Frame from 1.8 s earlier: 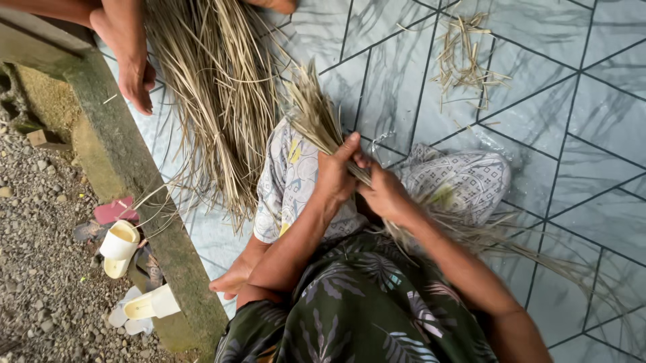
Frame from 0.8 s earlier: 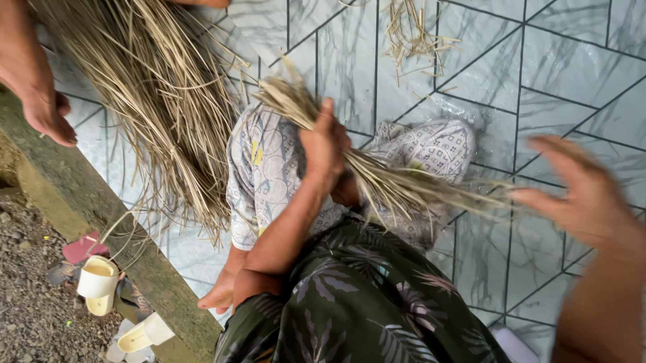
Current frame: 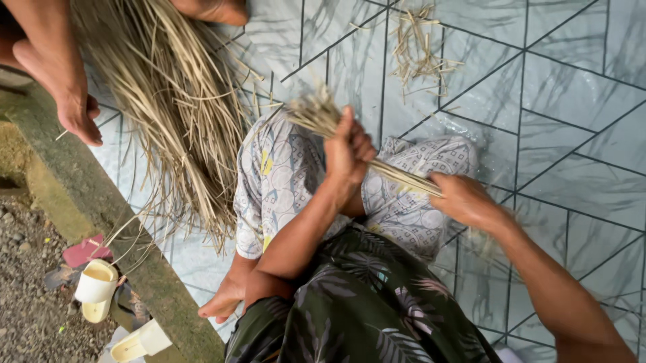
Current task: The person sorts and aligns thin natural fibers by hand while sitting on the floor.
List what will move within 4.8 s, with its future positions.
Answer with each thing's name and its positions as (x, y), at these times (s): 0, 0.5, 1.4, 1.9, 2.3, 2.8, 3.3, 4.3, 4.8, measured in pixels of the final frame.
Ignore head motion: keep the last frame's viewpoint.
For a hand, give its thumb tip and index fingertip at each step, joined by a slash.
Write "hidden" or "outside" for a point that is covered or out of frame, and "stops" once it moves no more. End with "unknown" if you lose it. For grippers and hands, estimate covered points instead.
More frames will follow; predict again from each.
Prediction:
small bundle of dried straw fibers: (389, 171) (373, 171) (363, 162) (378, 170) (456, 136) (417, 150) (411, 145) (309, 142) (259, 161)
left hand: (346, 106)/(350, 137) (374, 120)/(367, 125) (303, 94)/(333, 90) (305, 37)/(339, 21) (328, 119)/(296, 58) (350, 180)/(339, 118) (325, 167)/(336, 112) (210, 117)/(231, 143) (108, 175)/(132, 189)
right hand: (429, 200)/(429, 186) (350, 187)/(369, 121) (341, 163)/(343, 159) (347, 160)/(349, 155) (403, 136)/(404, 135) (344, 155)/(346, 162) (345, 146)/(347, 149) (335, 128)/(336, 124) (622, 43)/(630, 52)

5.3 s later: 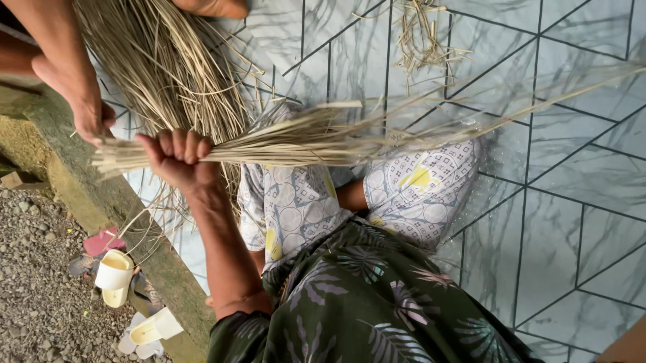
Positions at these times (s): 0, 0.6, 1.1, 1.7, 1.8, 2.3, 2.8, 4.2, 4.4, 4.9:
small bundle of dried straw fibers: (268, 149) (283, 160) (284, 155) (294, 154) (296, 155) (303, 150) (303, 151) (309, 139) (311, 135) (313, 134)
left hand: (138, 135)/(165, 158) (175, 131)/(205, 154) (183, 125)/(214, 148) (211, 119)/(239, 146) (218, 120)/(245, 146) (250, 115)/(270, 142) (210, 113)/(240, 140) (241, 94)/(260, 127) (247, 93)/(265, 126) (224, 93)/(252, 124)
right hand: (598, 31)/(600, 3) (340, 149)/(333, 146) (329, 166)/(328, 161) (324, 166)/(324, 180) (316, 161)/(315, 176) (314, 155)/(313, 156) (386, 134)/(382, 134) (331, 146)/(330, 147) (335, 146)/(332, 147) (364, 134)/(362, 144)

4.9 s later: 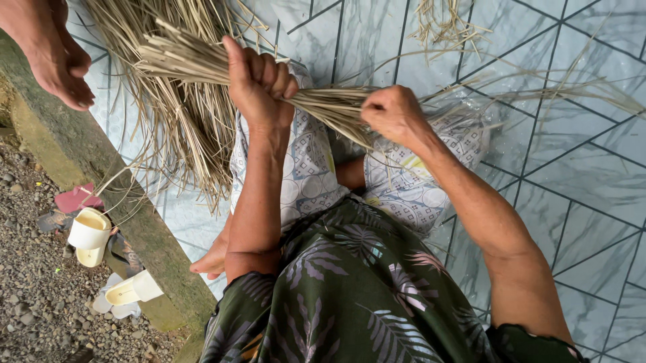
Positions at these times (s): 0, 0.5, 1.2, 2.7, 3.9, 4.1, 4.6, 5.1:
small bundle of dried straw fibers: (318, 103) (314, 104) (323, 102) (318, 106) (338, 130) (335, 128) (336, 127) (347, 135)
left hand: (226, 42)/(254, 84) (210, 44)/(236, 82) (228, 39)/(249, 79) (230, 44)/(253, 85) (331, 83)/(342, 84) (319, 76)/(336, 81) (314, 80)/(337, 92) (342, 89)/(351, 118)
right hand: (370, 110)/(367, 120) (481, 113)/(472, 113) (420, 116)/(414, 108) (407, 112)/(401, 118) (366, 139)/(363, 146) (401, 177)/(399, 183) (422, 206)/(419, 212) (409, 111)/(402, 104)

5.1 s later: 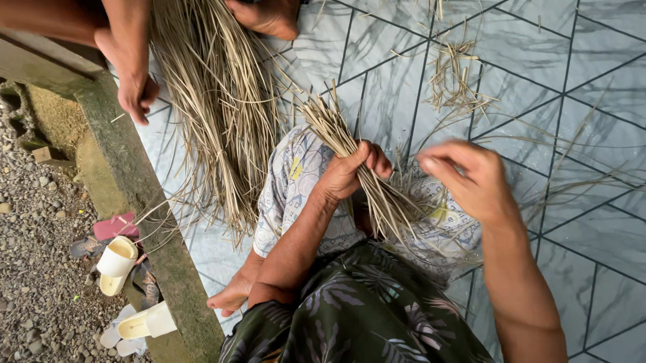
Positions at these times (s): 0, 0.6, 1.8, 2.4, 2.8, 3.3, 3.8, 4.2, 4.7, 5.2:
left hand: (367, 144)/(373, 167) (394, 176)/(376, 171) (386, 183)/(373, 176) (393, 176)/(376, 171) (393, 182)/(376, 174) (389, 182)/(376, 177) (387, 195)/(384, 177) (396, 186)/(383, 176) (405, 164)/(388, 169) (420, 168)/(403, 163)
right hand: (424, 164)/(418, 158) (377, 148)/(376, 132) (371, 141)/(373, 140) (367, 155)/(365, 140) (372, 152)/(370, 134) (376, 139)/(375, 128) (373, 153)/(366, 133) (377, 146)/(371, 133) (387, 139)/(389, 135) (363, 141)/(368, 127)

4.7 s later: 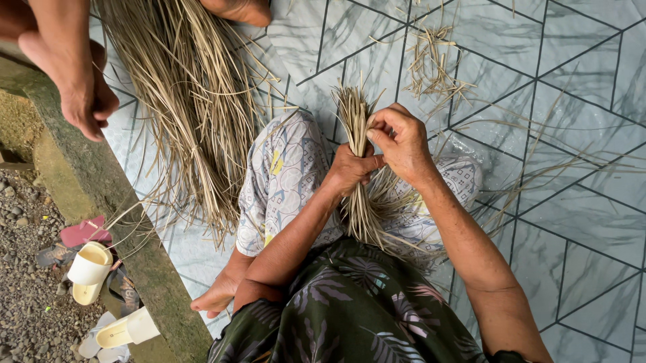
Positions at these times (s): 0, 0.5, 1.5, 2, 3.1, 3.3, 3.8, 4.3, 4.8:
small bundle of dried straw fibers: (357, 176) (362, 177) (259, 185) (253, 172) (256, 189) (261, 191) (279, 187) (278, 185) (293, 189)
left hand: (388, 155)/(371, 160) (403, 159)/(386, 154) (100, 165)/(123, 191) (108, 147)/(135, 167) (105, 179)/(159, 191) (116, 185)/(165, 195) (170, 181)/(209, 194) (165, 155)/(202, 181) (182, 160)/(217, 185)
right hand: (369, 130)/(371, 126) (345, 134)/(349, 119) unknown

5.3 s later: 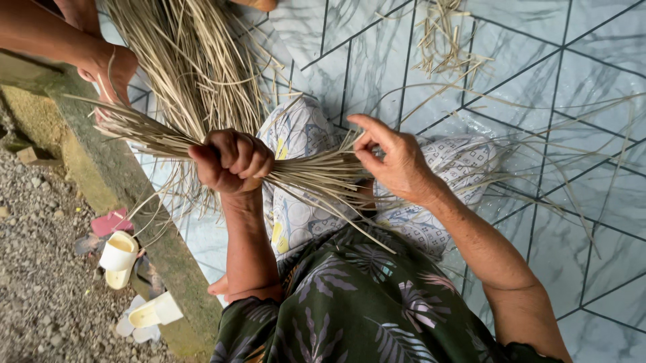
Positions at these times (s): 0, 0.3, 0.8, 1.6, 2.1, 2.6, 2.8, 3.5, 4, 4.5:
small bundle of dried straw fibers: (295, 171) (305, 162) (341, 151) (303, 108) (355, 139) (351, 126) (377, 124) (344, 132) (327, 143) (335, 152)
left hand: (190, 148)/(224, 170) (203, 123)/(235, 149) (295, 102)/(308, 134) (178, 90)/(206, 113) (341, 98)/(340, 128) (309, 74)/(309, 82) (248, 86)/(272, 56) (280, 88)/(297, 116) (228, 101)/(246, 128) (257, 96)/(277, 119)
right hand: (358, 154)/(349, 119) (387, 128)/(388, 92) (341, 188)/(343, 122) (643, 134)/(630, 119) (350, 184)/(347, 120) (359, 133)/(356, 122) (365, 128)/(363, 114) (358, 129)/(359, 117) (627, 137)/(633, 142) (364, 148)/(360, 133)

